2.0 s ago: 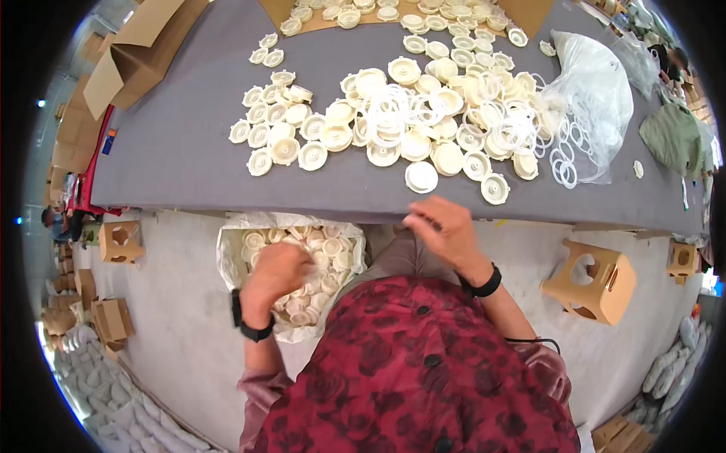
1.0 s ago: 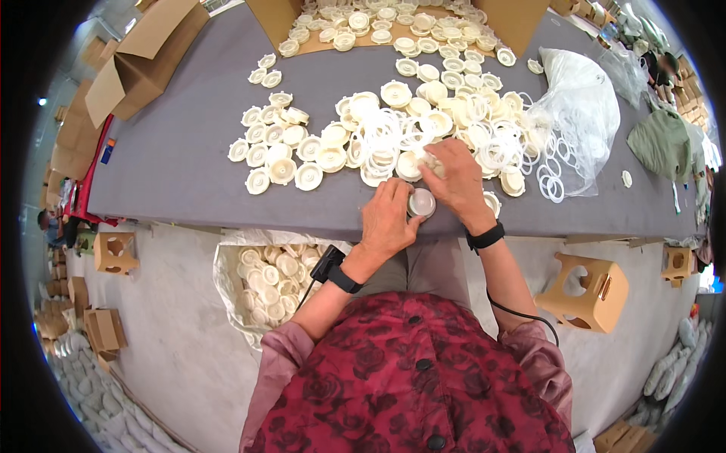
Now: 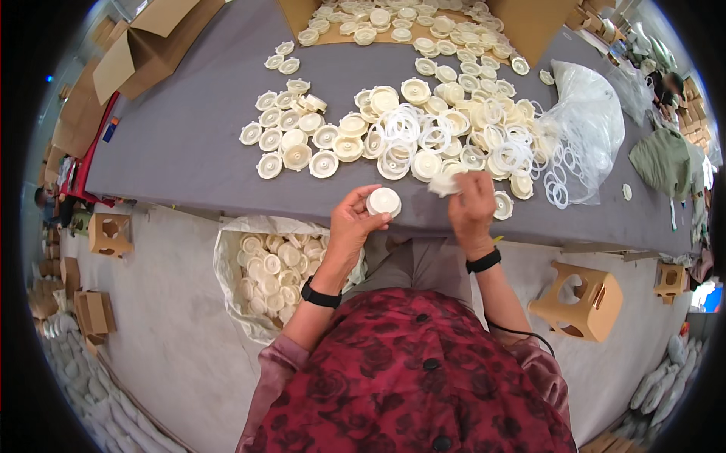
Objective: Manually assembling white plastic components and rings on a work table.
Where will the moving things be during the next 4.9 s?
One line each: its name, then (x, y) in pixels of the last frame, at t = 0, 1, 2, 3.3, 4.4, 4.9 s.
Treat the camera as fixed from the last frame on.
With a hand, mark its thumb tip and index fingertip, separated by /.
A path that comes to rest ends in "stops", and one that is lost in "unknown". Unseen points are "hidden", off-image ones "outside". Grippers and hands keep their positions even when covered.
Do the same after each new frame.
cream plastic cap: (383, 203) (384, 211) (384, 203) (389, 240) stops
cream plastic cap: (445, 181) (455, 171) stops
translucent white ring: hidden hidden (385, 201) (389, 236) stops
left hand: (388, 215)/(380, 188) (380, 217)/(377, 199) (372, 206)/(370, 193) (380, 229)/(387, 218) (372, 237)/(377, 226) (384, 229)/(384, 212)
right hand: (458, 190)/(460, 175) (408, 156)/(410, 148) (400, 225)/(394, 215) (408, 235)/(402, 224) (409, 239)/(400, 226) (410, 232)/(402, 224)

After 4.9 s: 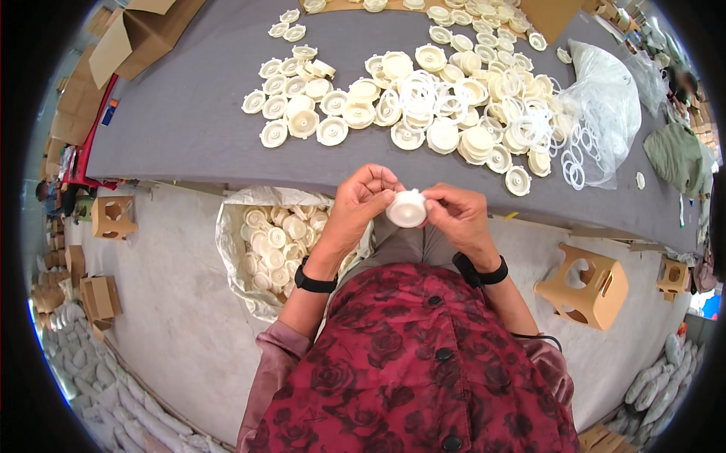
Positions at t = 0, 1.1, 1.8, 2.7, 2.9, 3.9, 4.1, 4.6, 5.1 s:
cream plastic cap: (407, 135) (407, 135) (409, 135) (410, 171) (406, 176) (408, 174) (405, 179) (398, 179) (410, 188)
translucent white ring: hidden hidden (450, 105) (412, 171) (431, 146) (407, 173) (407, 179) (421, 192) (412, 195)
left hand: (398, 200)/(398, 182) (319, 253)/(318, 240) (401, 155)/(405, 145) (395, 175)/(398, 171) (392, 178)/(395, 174) (399, 187)/(401, 176) (395, 186)/(398, 180) (384, 178)/(392, 176) (390, 182)/(399, 184)
right hand: (426, 204)/(418, 195) (405, 200)/(408, 181) (464, 109)/(465, 109) (432, 164)/(430, 159) (443, 158)/(443, 149) (421, 206)/(414, 190) (429, 193)/(427, 184) (439, 180)/(434, 177) (427, 185)/(425, 183)

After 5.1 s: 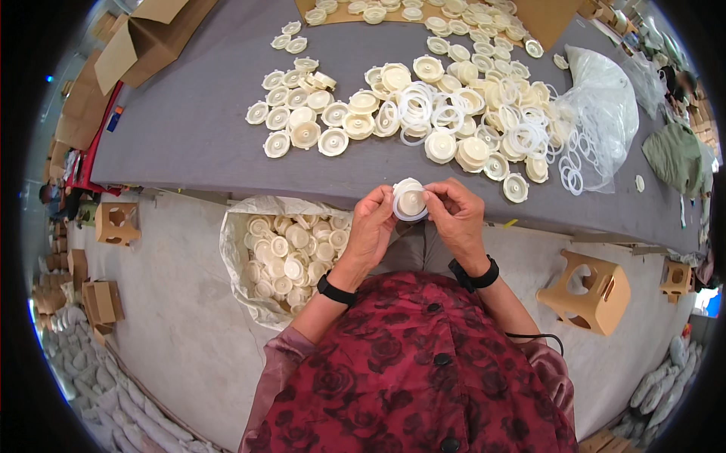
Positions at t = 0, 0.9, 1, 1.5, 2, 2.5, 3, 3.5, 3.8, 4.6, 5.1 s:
cream plastic cap: (408, 197) (410, 205) (410, 206) (404, 200) (399, 199) (404, 196) (404, 195) (402, 194) (403, 197) (405, 206) (407, 227)
translucent white ring: (411, 204) (410, 206) (410, 207) (405, 203) (403, 213) (405, 196) (404, 195) (401, 194) (402, 196) (404, 206) (406, 226)
left hand: (390, 192)/(399, 193) (396, 206)/(402, 200) (394, 205)/(401, 201) (382, 199)/(396, 194) (373, 195)/(388, 190) (378, 196)/(388, 190) (390, 203)/(393, 194) (388, 204)/(392, 195) (385, 204)/(392, 195) (386, 209)/(394, 196) (402, 224)/(407, 216)
right hand: (426, 194)/(424, 192) (426, 195)/(428, 195) (425, 196)/(428, 197) (424, 196)/(423, 198) (420, 207)/(420, 203) (414, 222)/(411, 208) (420, 213)/(423, 207) (420, 203)/(424, 194) (420, 207)/(425, 199) (422, 213)/(417, 194) (423, 216)/(414, 207)

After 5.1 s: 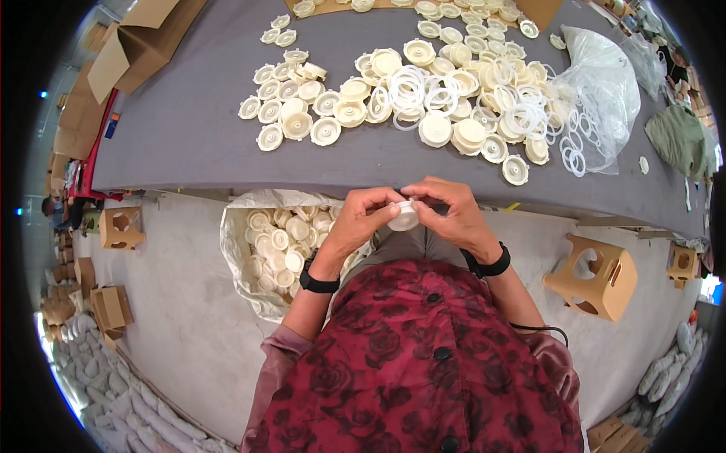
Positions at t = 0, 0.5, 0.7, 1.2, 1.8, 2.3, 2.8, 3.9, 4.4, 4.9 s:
cream plastic cap: (402, 214) (406, 200) (403, 208) (410, 200) (404, 217) hidden hidden hidden hidden hidden
cream plastic cap: (436, 129) (436, 129) (436, 129) (436, 129) (436, 129) (436, 129) (419, 146) (396, 159) (401, 169) (401, 181)
translucent white ring: (402, 213) (406, 198) (403, 206) (410, 199) (404, 214) hidden hidden hidden hidden hidden
translucent white ring: hidden hidden hidden hidden hidden hidden hidden (397, 159) (401, 169) (401, 179)
left hand: (398, 211)/(403, 203) (392, 204)/(395, 184) (391, 211)/(395, 191) (401, 208)/(400, 185) (392, 218)/(396, 211) (329, 250)/(331, 237) (398, 177)/(402, 165) (387, 167)/(394, 165) (392, 179)/(398, 172) (382, 186)/(399, 173)
right hand: (418, 203)/(409, 193) (427, 198)/(424, 191) (421, 202)/(419, 192) (429, 200)/(423, 191) (428, 214)/(418, 198) (415, 208)/(417, 183) (424, 163)/(430, 134) (414, 183)/(403, 167) (422, 179)/(423, 170) (423, 178)/(423, 173)

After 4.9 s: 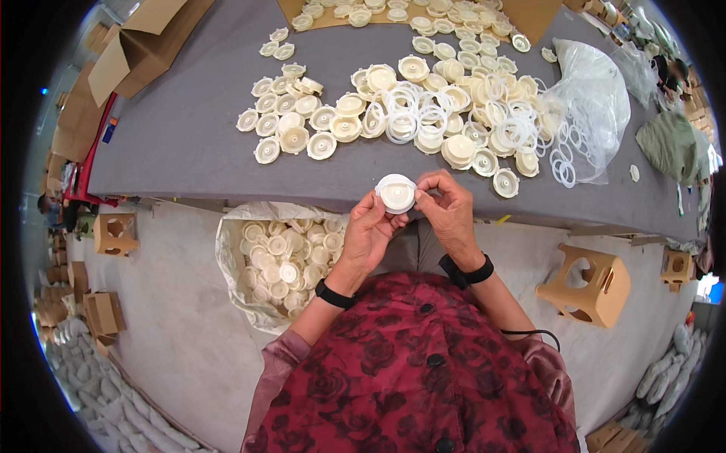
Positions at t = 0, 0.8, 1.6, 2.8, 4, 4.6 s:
cream plastic cap: (396, 194) (398, 222) (390, 227) (398, 231) (407, 196) (398, 191)
translucent white ring: (396, 193) (398, 221) (390, 226) (398, 229) (406, 198) hidden
left hand: (377, 199)/(394, 186) (380, 210)/(398, 214) (383, 211)/(390, 227) (393, 228)/(394, 226) (413, 210)/(405, 178) (413, 204)/(394, 169)
right hand: (417, 191)/(417, 187) (414, 210)/(410, 210) (410, 224)/(401, 213) (415, 226)/(410, 220) (432, 193)/(423, 190) (418, 196)/(415, 195)

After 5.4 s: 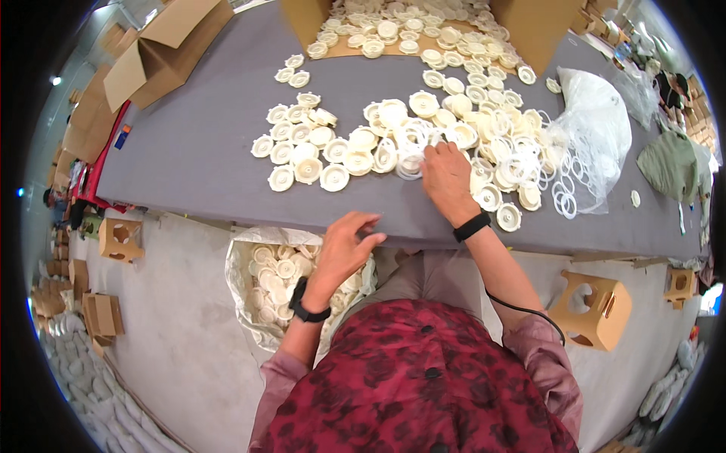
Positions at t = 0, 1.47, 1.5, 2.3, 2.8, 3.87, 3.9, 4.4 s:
cream plastic cap: hidden (406, 219) (404, 220) (418, 256) (414, 274) (413, 257) (413, 257) (416, 263)
translucent white ring: hidden (423, 224) (424, 220) (420, 259) (416, 278) (412, 261) stops
left hand: (376, 238)/(373, 217) (400, 227)/(401, 217) (400, 229)/(400, 217) (410, 263)/(414, 251) (405, 276)/(408, 271) (399, 261)/(404, 249) (400, 262)/(405, 249) (405, 272)/(404, 244)
right hand: (425, 164)/(429, 160) (432, 229)/(429, 220) (436, 226)/(434, 218) (433, 248)/(434, 246) (428, 260)/(429, 264) (428, 267)/(423, 257) (428, 267)/(423, 257) (432, 269)/(431, 249)

